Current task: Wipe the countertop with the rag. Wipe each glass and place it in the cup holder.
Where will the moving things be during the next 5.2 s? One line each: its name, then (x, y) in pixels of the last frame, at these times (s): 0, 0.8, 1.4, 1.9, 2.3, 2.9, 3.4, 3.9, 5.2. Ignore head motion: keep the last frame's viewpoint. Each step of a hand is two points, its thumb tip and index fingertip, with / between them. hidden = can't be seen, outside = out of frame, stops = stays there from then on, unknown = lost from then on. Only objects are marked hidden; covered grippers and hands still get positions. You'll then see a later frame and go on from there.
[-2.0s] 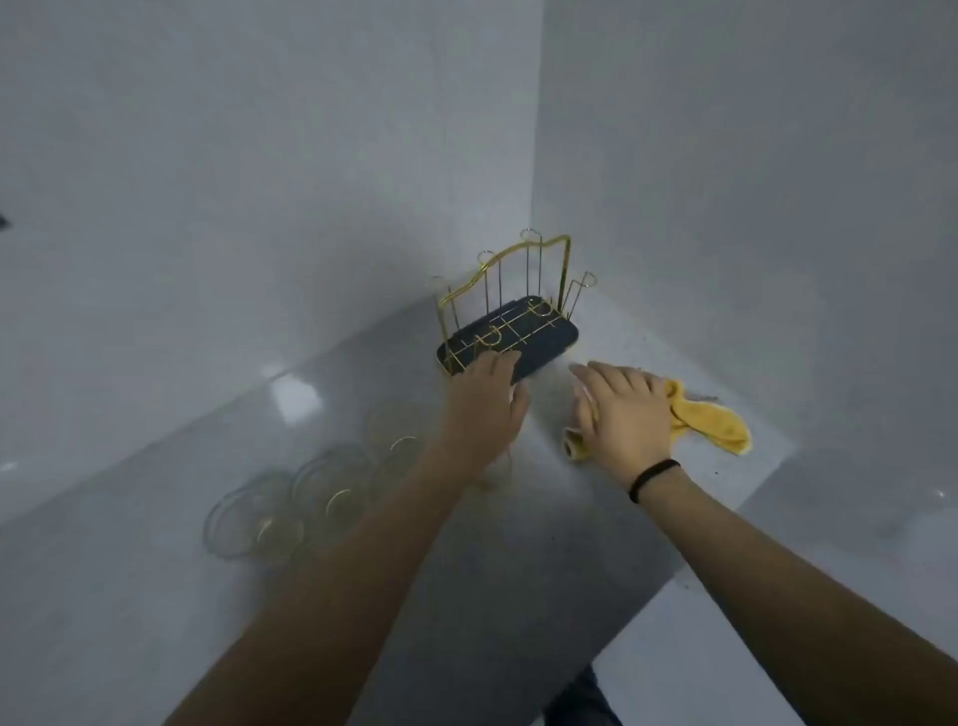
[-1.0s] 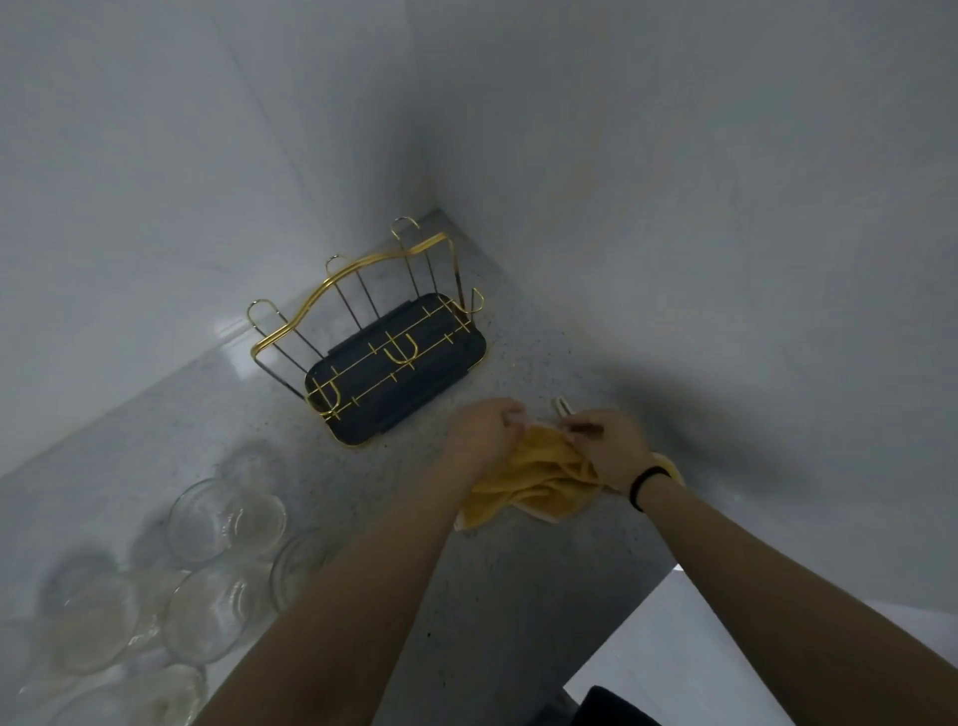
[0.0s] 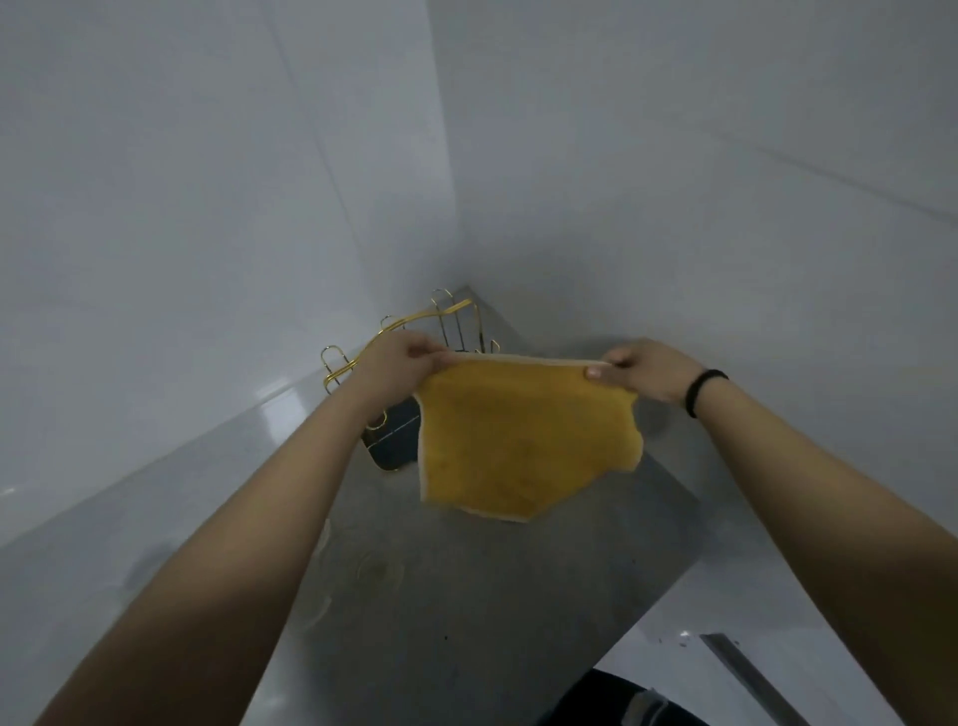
yellow rag: (524, 431) (536, 569) (524, 536) (500, 535) (479, 555) (426, 610) (369, 580) (278, 633) (280, 648)
clear patterned glass: (351, 557) (351, 557) (351, 557) (354, 549) (357, 543) (361, 541) (313, 521) (288, 475) (293, 486)
left hand: (453, 348)/(455, 352) (453, 512)/(455, 513) (441, 502)/(425, 472) (452, 486)/(450, 485) (385, 588)/(374, 504) (382, 556)/(355, 469) (347, 522)/(341, 451) (296, 463)/(331, 440) (309, 489)/(338, 443)
right hand: (582, 366)/(619, 380) (585, 527)/(595, 547) (558, 465)/(569, 465) (456, 489)/(454, 487) (431, 487)/(435, 498) (422, 497)/(419, 509) (406, 444)/(386, 453) (314, 434)/(322, 414) (346, 433)/(307, 429)

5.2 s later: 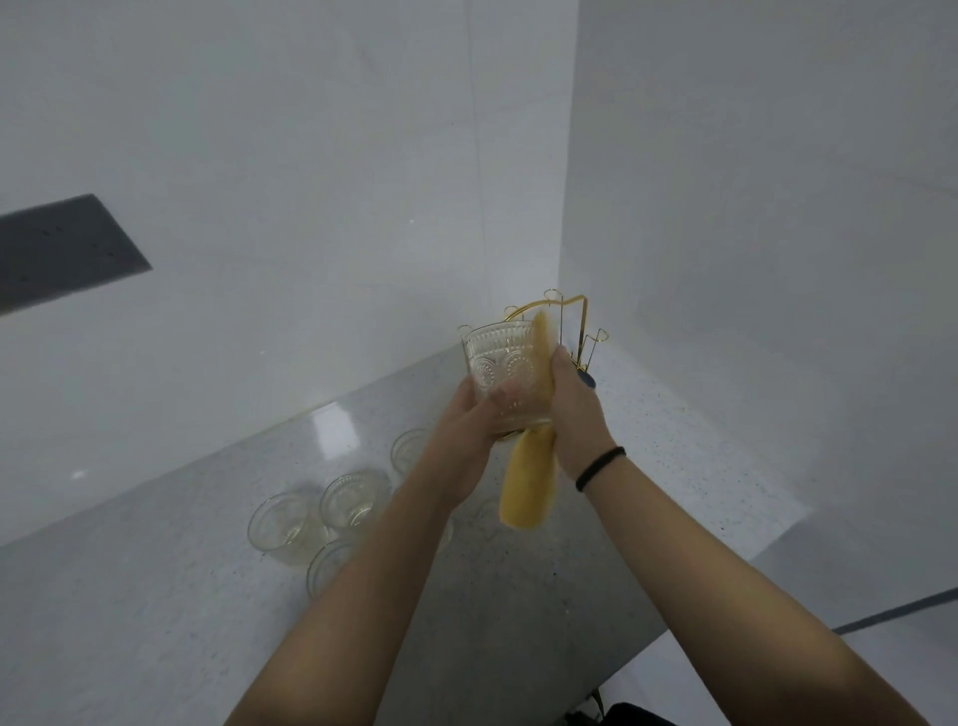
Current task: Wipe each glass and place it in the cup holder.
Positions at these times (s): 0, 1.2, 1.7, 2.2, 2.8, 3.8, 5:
yellow rag: (528, 457) (534, 470) (541, 474) (534, 485) (535, 475) (549, 424) (529, 447)
clear patterned glass: (507, 376) (514, 379) (505, 376) (489, 371) (513, 374) (496, 403) (514, 433)
left hand: (519, 379)/(519, 364) (517, 364)/(510, 362) (525, 365)/(490, 357) (507, 347)/(480, 355) (503, 361)/(534, 369) (520, 403)/(512, 392) (514, 381)/(524, 412)
right hand: (551, 340)/(511, 343) (558, 360)/(521, 364) (550, 351)/(524, 342) (531, 369)/(524, 338) (559, 341)/(531, 341) (537, 353)/(519, 381) (504, 419)/(519, 474)

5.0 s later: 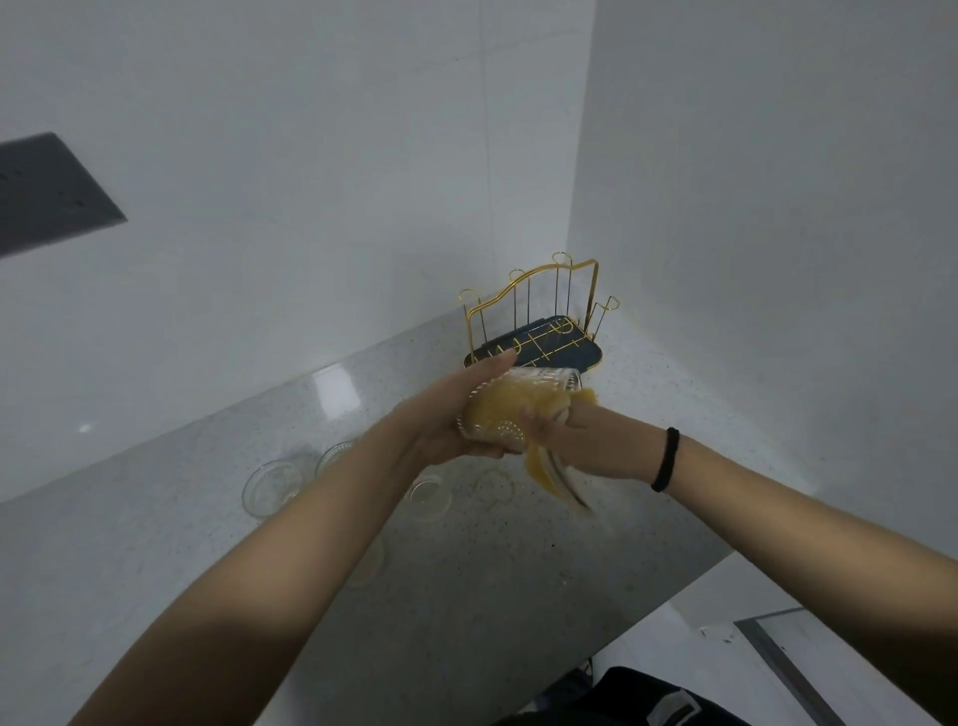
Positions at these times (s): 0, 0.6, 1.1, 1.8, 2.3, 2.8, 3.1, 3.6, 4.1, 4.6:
yellow rag: (536, 427) (543, 412) (545, 432) (562, 414) (554, 388) (554, 372) (553, 433) (564, 405) (568, 393) (581, 387)
clear patterned glass: (518, 407) (524, 394) (530, 411) (540, 400) (538, 379) (534, 372) (540, 370) (548, 356) stops
left hand: (521, 354)/(530, 386) (514, 338)/(529, 374) (523, 348)/(528, 382) (516, 366)/(520, 356) (516, 339)/(526, 344) (517, 322)/(521, 337) (523, 314)/(525, 334) (530, 312)/(529, 323) (530, 308)/(525, 312) (533, 311)/(531, 324)
right hand: (510, 397)/(524, 453) (510, 427)/(487, 400) (510, 456)/(488, 421) (534, 396)/(520, 393) (528, 381)/(512, 378) (522, 398)/(510, 387) (522, 412)/(511, 394) (537, 378)/(526, 375) (548, 347)/(527, 358) (560, 338)/(539, 359)

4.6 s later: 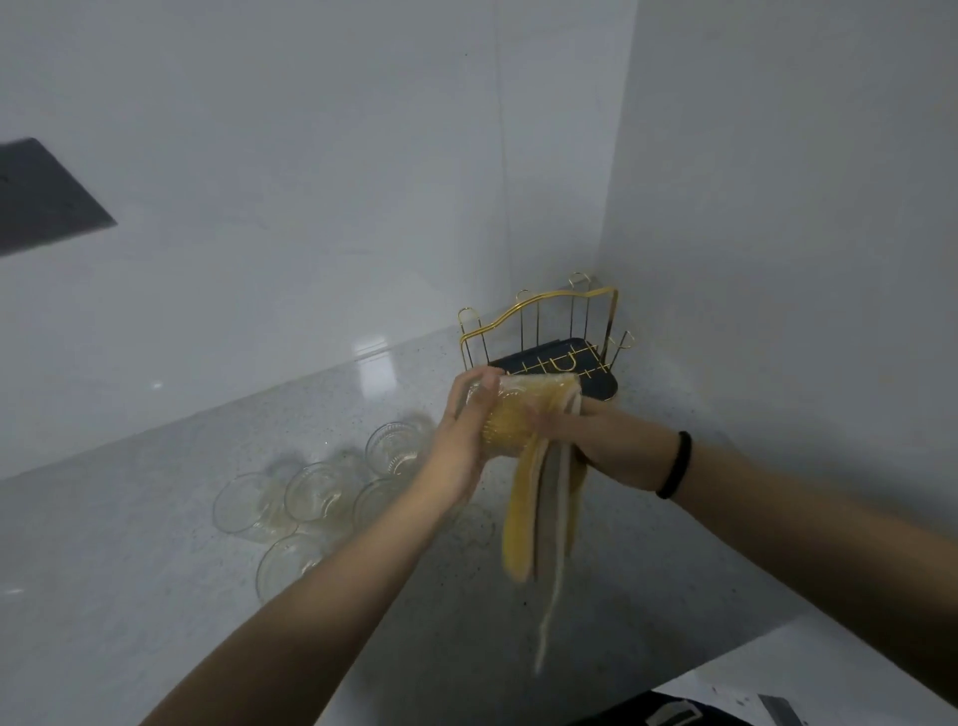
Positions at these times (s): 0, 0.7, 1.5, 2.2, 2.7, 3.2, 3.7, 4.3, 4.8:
yellow rag: (539, 467) (547, 452) (546, 437) (561, 480) (570, 386) (568, 388) (520, 469) (559, 445) (556, 444)
clear patterned glass: (519, 413) (524, 429) (523, 427) (521, 480) (537, 459) (519, 435) (489, 376) (513, 398) (513, 381)
left hand: (500, 366)/(507, 373) (512, 367)/(525, 397) (511, 392)/(533, 411) (538, 451)/(539, 406) (563, 438)/(565, 412) (522, 393)/(542, 392) (505, 328)/(487, 357) (526, 347)/(528, 370) (518, 342)/(546, 370)
right hand: (517, 409)/(500, 423) (504, 471)/(490, 455) (507, 465)/(500, 452) (529, 504)/(522, 474) (548, 383)/(530, 399) (585, 363)/(528, 389) (574, 375)/(506, 374) (591, 374)/(542, 378) (590, 356)/(546, 367)

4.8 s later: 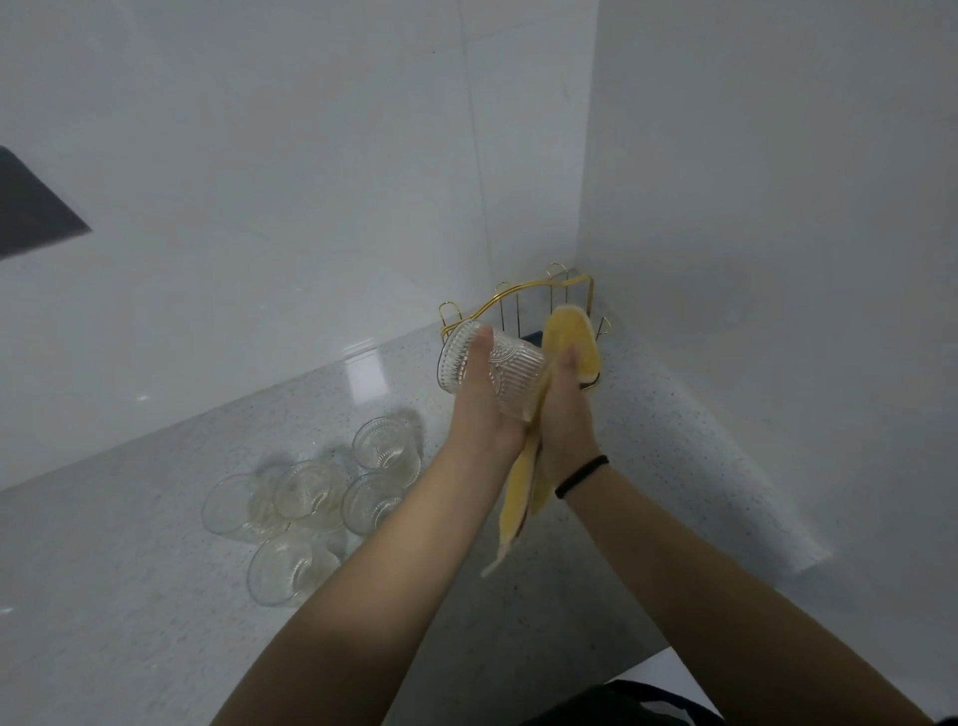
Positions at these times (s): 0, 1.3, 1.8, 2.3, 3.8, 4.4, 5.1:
yellow rag: (536, 427) (565, 451) (547, 405) (548, 391) (538, 393) (536, 357) (493, 318)
clear patterned glass: (491, 368) (525, 441) (515, 401) (506, 369) (499, 386) (445, 341) (433, 276)
left hand: (494, 329)/(524, 356) (555, 441)/(514, 398) (540, 406)/(515, 385) (538, 390)/(497, 363) (481, 371)/(530, 409) (439, 328)/(439, 339) (465, 292)/(444, 253)
right hand: (564, 339)/(524, 354) (530, 327)/(546, 382) (553, 306)/(552, 361) (560, 291)/(558, 342) (547, 313)/(546, 365) (559, 288)/(543, 319) (513, 251)/(497, 282)

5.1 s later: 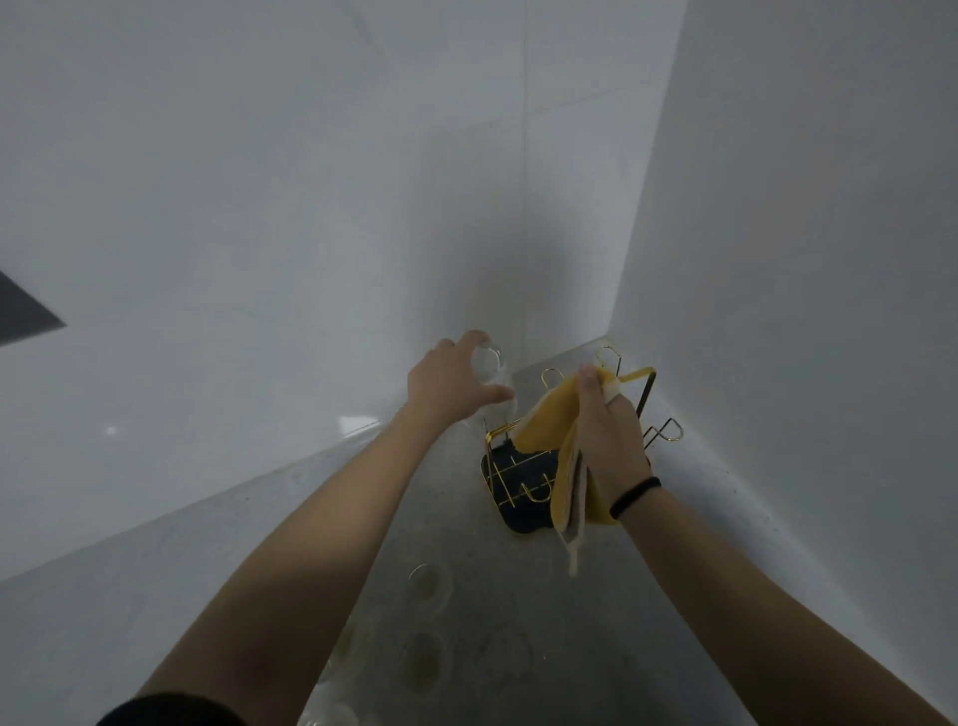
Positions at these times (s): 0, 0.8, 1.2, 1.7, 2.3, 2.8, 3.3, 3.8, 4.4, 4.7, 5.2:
yellow rag: (566, 442) (559, 456) (558, 461) (561, 496) (528, 611) (537, 600) (540, 693) (576, 591) (600, 513) (547, 655) (557, 599)
clear patterned glass: (488, 383) (497, 408) (495, 411) (488, 432) (472, 469) stops
clear patterned glass: (424, 585) (424, 585) (424, 585) (424, 585) (410, 582) (441, 577) (527, 600) (509, 572) (538, 561) (530, 551) (515, 559)
left hand: (514, 388)/(487, 339) (514, 388)/(491, 368) (513, 394)/(500, 368) (481, 407)/(471, 390) (449, 591)/(406, 519) (462, 564)/(415, 470) (562, 568)/(536, 525) (537, 589)/(488, 509) (543, 543)/(560, 520) (536, 538)/(557, 508) (559, 546)/(539, 487)
right hand: (590, 361)/(569, 397) (587, 383)/(570, 403) (581, 388)/(562, 410) (590, 414)/(564, 438) (554, 534)/(542, 544) (569, 531)/(540, 542) (607, 531)/(538, 546) (660, 505)/(557, 525) (609, 506)/(571, 463) (597, 498)/(552, 463) (577, 539)/(552, 477)

